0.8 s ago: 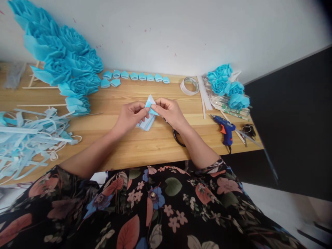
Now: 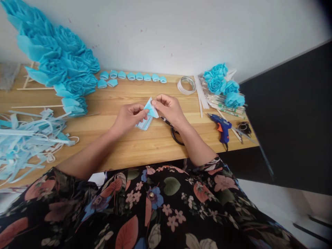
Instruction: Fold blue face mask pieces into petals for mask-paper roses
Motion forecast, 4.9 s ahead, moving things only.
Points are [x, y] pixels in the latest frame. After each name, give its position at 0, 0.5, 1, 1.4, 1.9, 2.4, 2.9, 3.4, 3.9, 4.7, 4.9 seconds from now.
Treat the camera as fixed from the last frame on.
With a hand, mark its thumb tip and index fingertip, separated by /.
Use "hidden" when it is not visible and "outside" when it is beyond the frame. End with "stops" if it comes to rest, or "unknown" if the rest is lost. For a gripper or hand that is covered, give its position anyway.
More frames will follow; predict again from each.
right hand: [151, 99]/[155, 105] [165, 117]/[164, 118] [161, 114]/[163, 117] [162, 114]/[161, 115] [160, 121]/[157, 115] [156, 118]/[149, 117] [155, 120]/[148, 116] [156, 118]/[150, 116] [153, 116]/[151, 118] [158, 115]/[148, 108] [157, 117]/[146, 108]

